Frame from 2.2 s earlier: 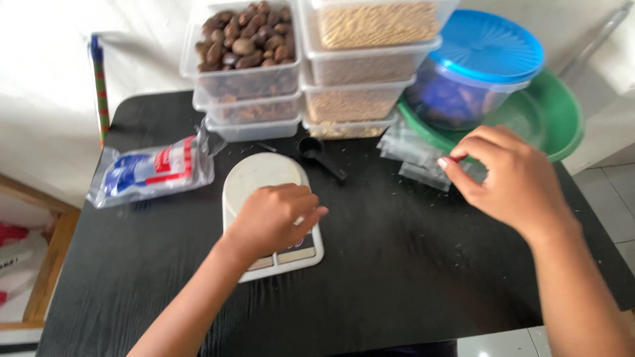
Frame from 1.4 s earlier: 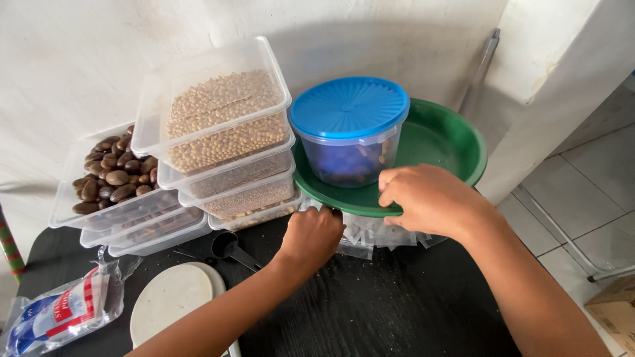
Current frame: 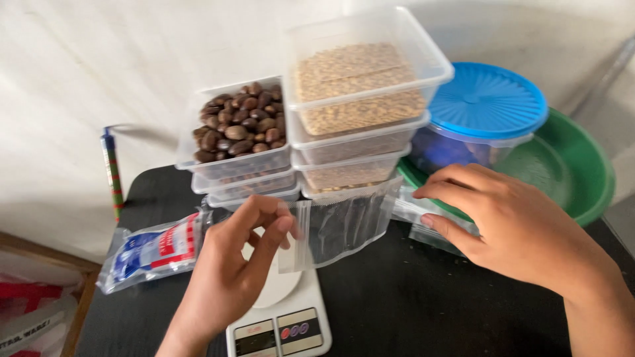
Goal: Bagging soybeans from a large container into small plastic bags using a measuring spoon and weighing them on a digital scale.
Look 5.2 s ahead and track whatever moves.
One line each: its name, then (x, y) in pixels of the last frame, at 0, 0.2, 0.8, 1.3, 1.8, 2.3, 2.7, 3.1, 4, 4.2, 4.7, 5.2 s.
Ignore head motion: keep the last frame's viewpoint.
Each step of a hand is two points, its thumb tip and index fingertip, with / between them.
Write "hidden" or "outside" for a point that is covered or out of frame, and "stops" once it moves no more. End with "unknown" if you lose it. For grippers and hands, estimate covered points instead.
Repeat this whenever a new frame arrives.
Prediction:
small clear zip bag: (339, 226) (291, 249) (274, 250) (256, 248) (272, 252) (274, 253) (280, 252) (282, 252) (231, 180) (231, 128) (271, 135) outside
clear plastic container of soybeans: (362, 89) (362, 89) (362, 89) (362, 89) (362, 89) (362, 89) (362, 89) (362, 89) (362, 89) (362, 89) (359, 85) (383, 231)
clear plastic container lid: (365, 58) (365, 58) (365, 58) (365, 58) (365, 58) (365, 58) (365, 58) (365, 58) (365, 58) (365, 58) (363, 57) (389, 222)
left hand: (285, 224)/(288, 232) (247, 224)/(254, 231) (224, 296)/(243, 178) (289, 300)/(276, 177) (291, 305)/(288, 207) (289, 303)/(293, 209) (288, 308)/(290, 212) (294, 300)/(282, 208) (241, 99)/(263, 108) (264, 58)/(269, 86) (304, 79)/(286, 100) (293, 250)/(263, 287)
right hand: (428, 223)/(419, 202) (345, 227)/(331, 191) (302, 223)/(306, 240) (299, 229)/(292, 199) (292, 242)/(304, 231) (295, 255)/(316, 249) (302, 251)/(305, 255) (310, 246)/(311, 253) (474, 61)/(453, 66) (451, 27)/(428, 46) (421, 58)/(413, 72) (482, 201)/(485, 240)

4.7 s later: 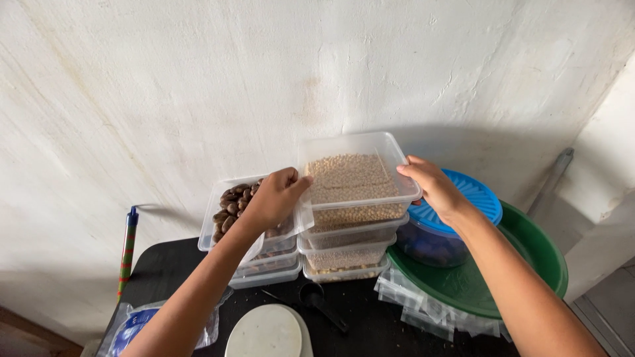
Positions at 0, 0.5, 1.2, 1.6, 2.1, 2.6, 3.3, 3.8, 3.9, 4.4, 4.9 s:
small clear zip bag: (283, 224) outside outside outside outside outside outside outside outside outside outside
clear plastic container of soybeans: (354, 188) (376, 317) outside outside outside outside outside outside outside outside outside
clear plastic container lid: (357, 170) (381, 309) outside outside outside outside outside outside outside outside outside
left hand: (312, 182)/(297, 196) (306, 332)/outside outside outside outside outside outside outside outside outside outside
right hand: (401, 169)/(395, 177) (452, 291)/(459, 325) outside outside outside/(323, 351) outside/(320, 355) outside/(321, 356) outside outside outside outside

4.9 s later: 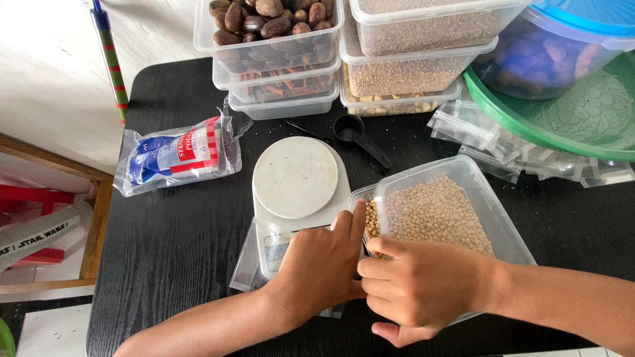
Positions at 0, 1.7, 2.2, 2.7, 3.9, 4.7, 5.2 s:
small clear zip bag: (276, 262) (349, 338) (361, 343) outside (393, 340) (363, 238) (407, 203)
clear plastic container of soybeans: (433, 243) (435, 242) (440, 240) (565, 254) (489, 236) (496, 245) (496, 245)
clear plastic container lid: (458, 236) (412, 268) stops
left hand: (377, 277)/(360, 201) (397, 292)/(365, 302) (405, 305)/(376, 289) (516, 329)/(474, 302) (430, 296)/(412, 277) (431, 150)/(401, 173) (453, 179)/(410, 147)

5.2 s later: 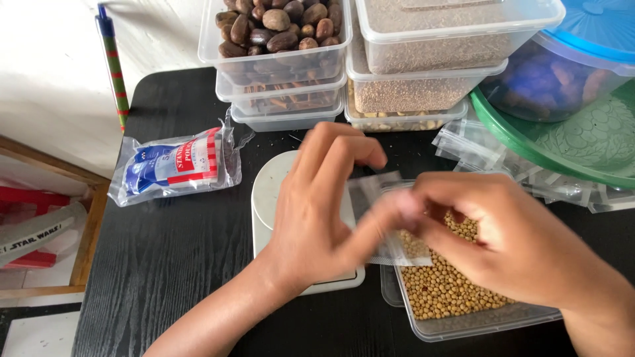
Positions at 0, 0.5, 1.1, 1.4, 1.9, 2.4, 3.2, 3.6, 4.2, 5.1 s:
small clear zip bag: (377, 220) (385, 254) (374, 351) (375, 351) (355, 215) (375, 210) (384, 225) (384, 219) (322, 182) (295, 195)
clear plastic container of soybeans: (470, 266) (470, 266) (465, 265) (462, 254) (456, 255) (451, 261) stops
left hand: (411, 201)/(378, 166) (404, 313)/(406, 184) (363, 335)/(370, 322) (366, 337)/(372, 320) (388, 275)/(361, 154) (410, 280)/(405, 170) (418, 277)/(407, 173) (406, 279)/(405, 148) (348, 209)/(340, 146) (307, 229)/(302, 156)
right hand: (407, 234)/(423, 247) (443, 200)/(428, 197) (422, 196)/(422, 203) (422, 181)/(421, 192) (400, 176)/(393, 164) (409, 224)/(405, 204) (395, 250)/(412, 241) (406, 254)/(380, 235) (416, 180)/(393, 156) (375, 139)/(388, 148)

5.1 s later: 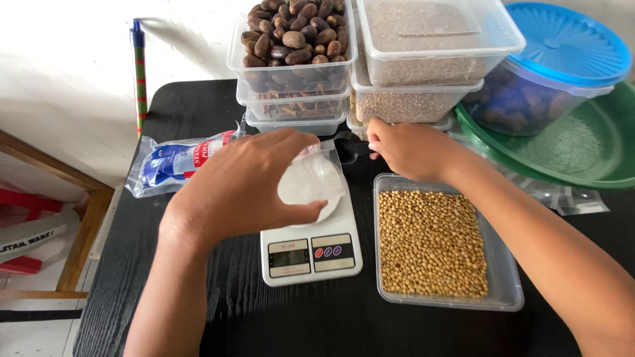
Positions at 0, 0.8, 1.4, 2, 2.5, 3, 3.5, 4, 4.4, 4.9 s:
small clear zip bag: (313, 178) (383, 220) (359, 213) (378, 223) (354, 211) (349, 217) (357, 224) (367, 224) (368, 224) (377, 211)
black measuring spoon: (355, 148) (473, 157) (451, 162) (443, 153) (458, 142) (455, 167) (449, 165) (451, 194) (438, 198) (429, 194)
left hand: (322, 207)/(319, 147) (400, 245)/(393, 180) (387, 240)/(351, 172) (404, 250)/(369, 184) (383, 234)/(346, 171) (377, 240)/(334, 178) (382, 250)/(352, 186) (386, 260)/(363, 183) (389, 261)/(366, 185) (391, 246)/(379, 177)
right hand: (377, 142)/(388, 150) (493, 159)/(499, 156) (468, 160)/(477, 164) (466, 146)/(476, 173) (481, 142)/(482, 165) (476, 166)/(478, 186) (470, 166)/(472, 184) (458, 184)/(460, 181) (442, 186)/(442, 183) (440, 178)/(431, 176)

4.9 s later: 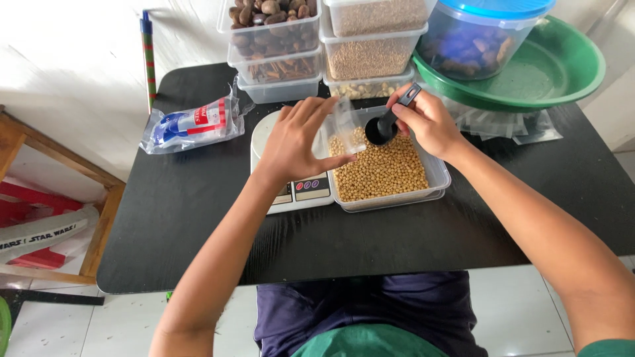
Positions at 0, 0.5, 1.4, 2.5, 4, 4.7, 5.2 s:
small clear zip bag: (339, 129) (323, 132) (329, 135) (344, 143) (335, 130) (260, 110) (304, 120)
black measuring spoon: (388, 121) (398, 123) (386, 133) (383, 119) (360, 106) (378, 107) (391, 127)
left hand: (354, 158)/(338, 99) (339, 155)/(325, 102) (345, 156)/(332, 111) (367, 163)/(343, 113) (366, 141)/(329, 98) (231, 95)/(259, 75) (320, 122)/(301, 81)
right hand: (396, 106)/(389, 105) (403, 108)/(397, 109) (395, 120)/(387, 122) (401, 109)/(394, 106) (385, 131)/(369, 120) (401, 115)/(393, 108) (402, 124)/(400, 122)

